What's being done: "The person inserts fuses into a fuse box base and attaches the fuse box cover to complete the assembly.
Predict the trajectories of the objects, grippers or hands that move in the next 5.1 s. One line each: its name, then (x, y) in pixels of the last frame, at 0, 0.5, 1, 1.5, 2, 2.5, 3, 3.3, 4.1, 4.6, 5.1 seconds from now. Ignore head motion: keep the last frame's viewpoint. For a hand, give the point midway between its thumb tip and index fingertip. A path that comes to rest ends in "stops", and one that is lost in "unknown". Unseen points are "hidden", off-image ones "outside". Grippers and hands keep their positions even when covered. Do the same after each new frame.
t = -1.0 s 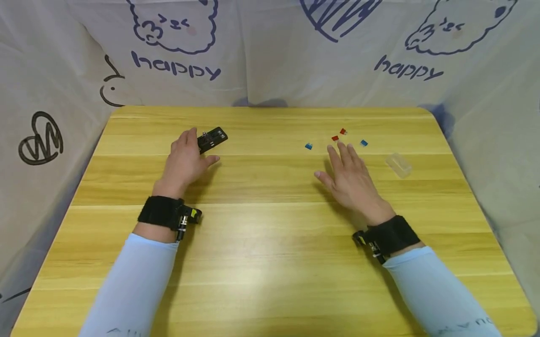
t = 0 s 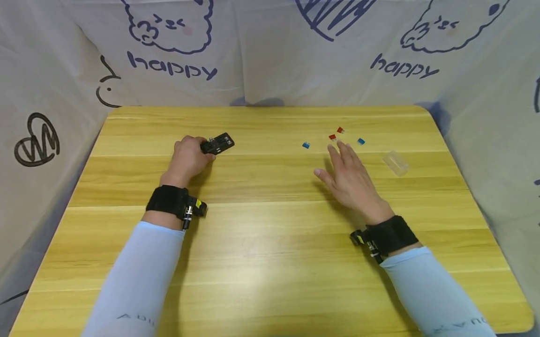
black fuse box base: (215, 145) (256, 169) (281, 189) (282, 191) (284, 192) (283, 191) (284, 190) (283, 189) (283, 190) (281, 191) (274, 187)
left hand: (212, 150) (249, 171) (273, 189) (273, 193) (274, 193) (274, 192) (274, 191) (273, 190) (284, 189) (283, 192) (267, 186)

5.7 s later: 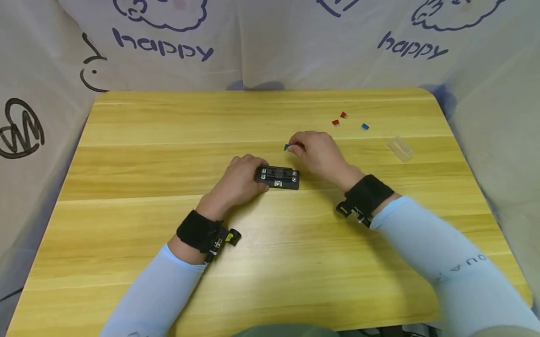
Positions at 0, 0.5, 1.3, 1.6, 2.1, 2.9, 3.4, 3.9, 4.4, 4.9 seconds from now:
blue blade fuse: (287, 147) (275, 162) (273, 166) stops
right hand: (287, 148) (275, 161) (273, 166) (273, 167) (271, 167) (271, 168) (272, 168) (272, 168) (272, 165) (291, 159)

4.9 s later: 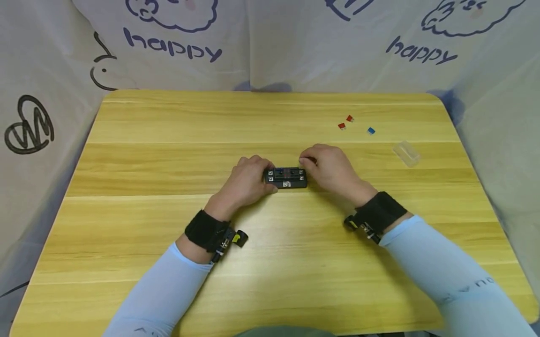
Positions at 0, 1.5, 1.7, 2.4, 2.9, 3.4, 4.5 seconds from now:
blue blade fuse: (371, 131) (374, 127) (372, 128) (350, 129) (309, 148) (284, 166) (278, 173)
right hand: (297, 161) (364, 132) (363, 132) (343, 133) (306, 151) (283, 167) (278, 174)

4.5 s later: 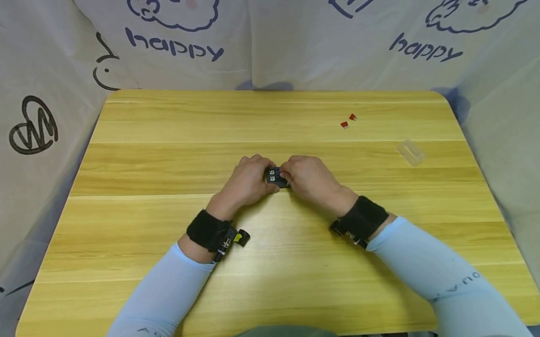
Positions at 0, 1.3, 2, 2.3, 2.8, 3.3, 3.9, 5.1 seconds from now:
right hand: (281, 174) (280, 175) (280, 174) (281, 176) (279, 174) (318, 141) (338, 126) (341, 133)

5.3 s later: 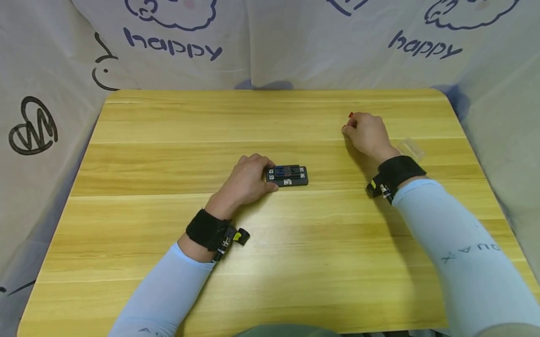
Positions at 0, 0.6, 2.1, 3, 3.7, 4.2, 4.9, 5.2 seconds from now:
red blade fuse: hidden (331, 133) (293, 165) stops
right hand: (341, 131) (328, 137) (291, 166) (291, 167) (291, 167) (291, 167) (322, 140) (342, 120)

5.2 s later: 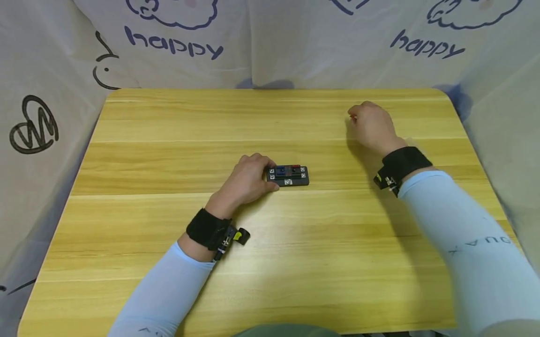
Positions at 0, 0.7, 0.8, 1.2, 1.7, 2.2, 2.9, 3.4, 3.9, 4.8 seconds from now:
red blade fuse: (353, 116) (353, 118) (354, 118) (335, 132) (308, 152) (298, 169) stops
right hand: (344, 120) (348, 121) (349, 123) (352, 124) (305, 154) (296, 169) (293, 173) (292, 172) (292, 172) (375, 143)

